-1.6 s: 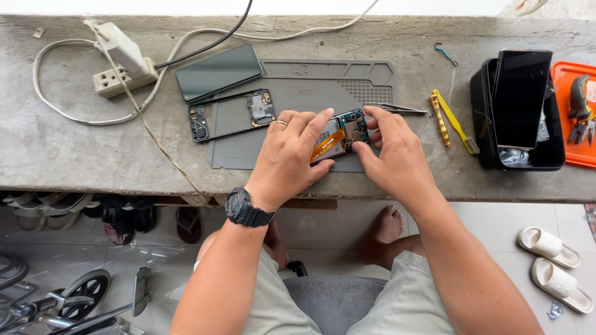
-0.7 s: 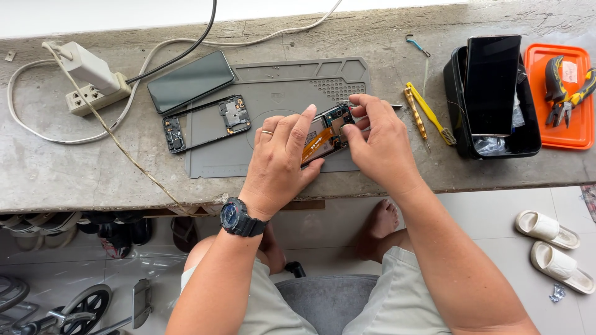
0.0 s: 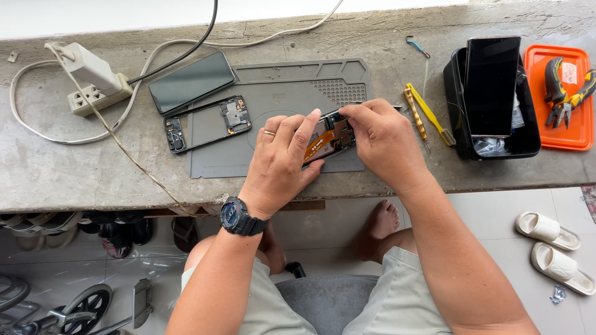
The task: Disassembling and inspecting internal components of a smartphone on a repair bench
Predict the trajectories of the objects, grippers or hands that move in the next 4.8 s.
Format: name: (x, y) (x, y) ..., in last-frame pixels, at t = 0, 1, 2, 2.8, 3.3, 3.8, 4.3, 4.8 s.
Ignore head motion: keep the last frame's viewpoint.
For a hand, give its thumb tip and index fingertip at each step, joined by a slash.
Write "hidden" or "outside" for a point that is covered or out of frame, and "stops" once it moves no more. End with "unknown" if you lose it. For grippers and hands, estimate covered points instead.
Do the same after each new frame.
opened phone body with battery and orange ribbon cable: (315, 140) (316, 143) (288, 128) (203, 121) (194, 122) stops
small blue-green circuit board: (342, 128) (337, 130) (386, 102) (350, 118) (343, 130) (340, 117) (343, 96) (327, 101)
left hand: (315, 161)/(317, 111) (316, 160)/(323, 113) (292, 151)/(271, 98) (202, 138)/(197, 100) (272, 116)/(274, 99) (326, 119)/(332, 115) (343, 114)/(339, 100) (327, 120)/(318, 119)
right hand: (354, 118)/(341, 112) (342, 112)/(341, 115) (403, 91)/(408, 74) (365, 109)/(365, 95) (356, 111)/(358, 97) (370, 97)/(362, 91) (344, 92)/(343, 84) (335, 112)/(324, 101)

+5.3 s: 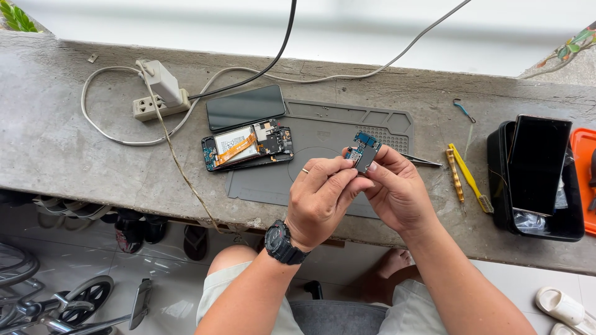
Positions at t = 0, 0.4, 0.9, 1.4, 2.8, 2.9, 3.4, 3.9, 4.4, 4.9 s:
small blue-green circuit board: (363, 153) (355, 150) (360, 150) (353, 151) (345, 150) (345, 150) (342, 146) (350, 149) (386, 157) (360, 156)
smartphone with pink back and black screen: (537, 165) (537, 165) (537, 165) (537, 165) (537, 165) (537, 165) (537, 165) (537, 165) (525, 150) (557, 135)
left hand: (368, 177)/(356, 171) (356, 172)/(346, 168) (356, 169)/(352, 166) (357, 168)/(348, 163) (332, 151)/(340, 157) (332, 151)/(340, 156) (333, 153)/(337, 154) (338, 153)/(338, 157) (381, 160)/(379, 163) (355, 159)/(352, 163)
right hand: (368, 163)/(361, 156) (358, 161)/(354, 153) (363, 164)/(358, 152) (365, 159)/(363, 154) (356, 161)/(356, 154) (356, 162)/(356, 154) (359, 160)/(350, 158) (374, 168)/(366, 162) (506, 157)/(543, 139) (538, 135)/(581, 122)

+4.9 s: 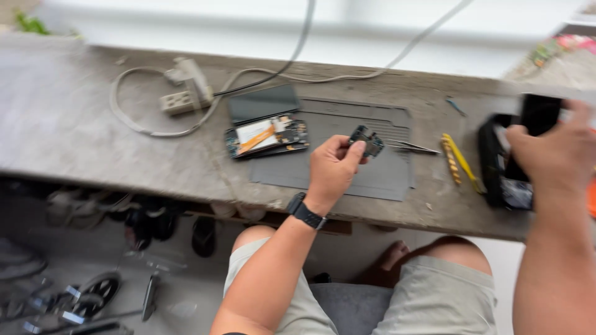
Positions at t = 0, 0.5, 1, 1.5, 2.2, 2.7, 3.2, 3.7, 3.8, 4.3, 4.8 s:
small blue-green circuit board: (367, 141) (340, 135) (347, 130) (330, 133) (342, 136) (353, 136) (413, 151) (420, 159) stops
smartphone with pink back and black screen: (535, 126) (415, 85) (144, 129) (146, 140) (146, 148) (148, 151) (148, 151) hidden hidden hidden hidden
small clear plastic case: hidden hidden hidden hidden hidden hidden (543, 167) (540, 169) (538, 168) (525, 169) (527, 171)
left hand: (362, 144)/(360, 149) (336, 136)/(334, 143) (336, 130)/(338, 134) (323, 134)/(328, 141) (335, 138)/(336, 141) (347, 137)/(347, 140) (406, 150)/(403, 155) (414, 159)/(414, 161) (413, 161)/(412, 163) stops
right hand: (519, 125)/(554, 114) (434, 69)/(400, 55) (123, 137)/(119, 111) (144, 159)/(142, 136) (131, 166)/(120, 139) (388, 139)/(385, 123) (593, 155)/(589, 144) (552, 167)/(546, 161) (552, 171)/(545, 165) (541, 193)/(523, 189) (542, 194)/(536, 181)

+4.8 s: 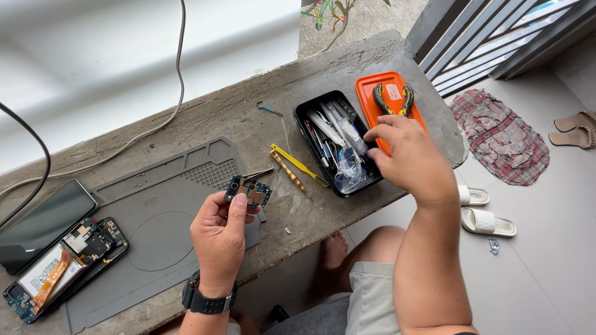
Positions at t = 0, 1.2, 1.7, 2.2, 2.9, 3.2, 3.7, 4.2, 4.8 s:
small clear plastic case: (354, 138) (351, 138) (337, 150) (337, 150) (335, 153) (352, 122) (395, 105) hidden hidden
right hand: (374, 153)/(365, 142) (352, 150)/(363, 152) (367, 147)/(349, 148) (356, 153)/(362, 144) (341, 170)/(355, 166) (361, 143)/(372, 148) (383, 120)/(384, 118) (346, 159)/(355, 155) (356, 154)/(354, 153)

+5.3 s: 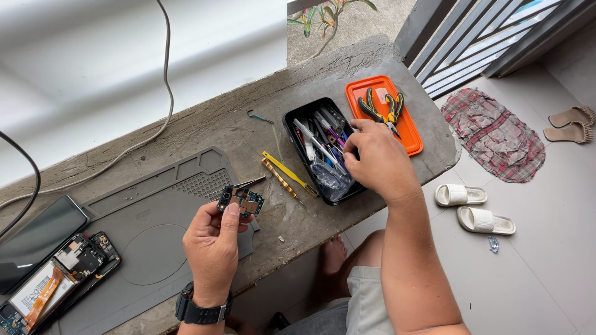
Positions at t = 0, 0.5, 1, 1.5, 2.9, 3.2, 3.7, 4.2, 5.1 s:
right hand: (349, 154)/(347, 158) (351, 149)/(346, 149) (331, 155)/(336, 152) (337, 150)/(340, 155) (364, 143)/(351, 144) (362, 157)/(347, 157) (363, 151)/(350, 149) (320, 170)/(335, 141) (320, 174)/(332, 129)

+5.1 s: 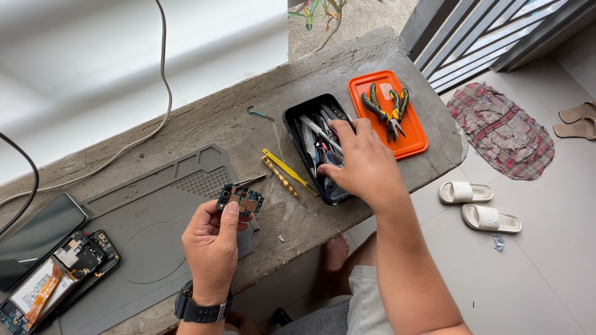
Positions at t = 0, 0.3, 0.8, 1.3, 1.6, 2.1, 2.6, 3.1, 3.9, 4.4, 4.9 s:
right hand: (322, 171)/(334, 124) (341, 161)/(336, 131) (344, 158)/(337, 131) (337, 159)/(324, 135) (320, 162)/(313, 161) (319, 162)/(326, 155) (330, 153)/(329, 151) (346, 135)/(348, 133) (319, 163)/(317, 149) (338, 147)/(323, 132) (352, 129)/(348, 125)

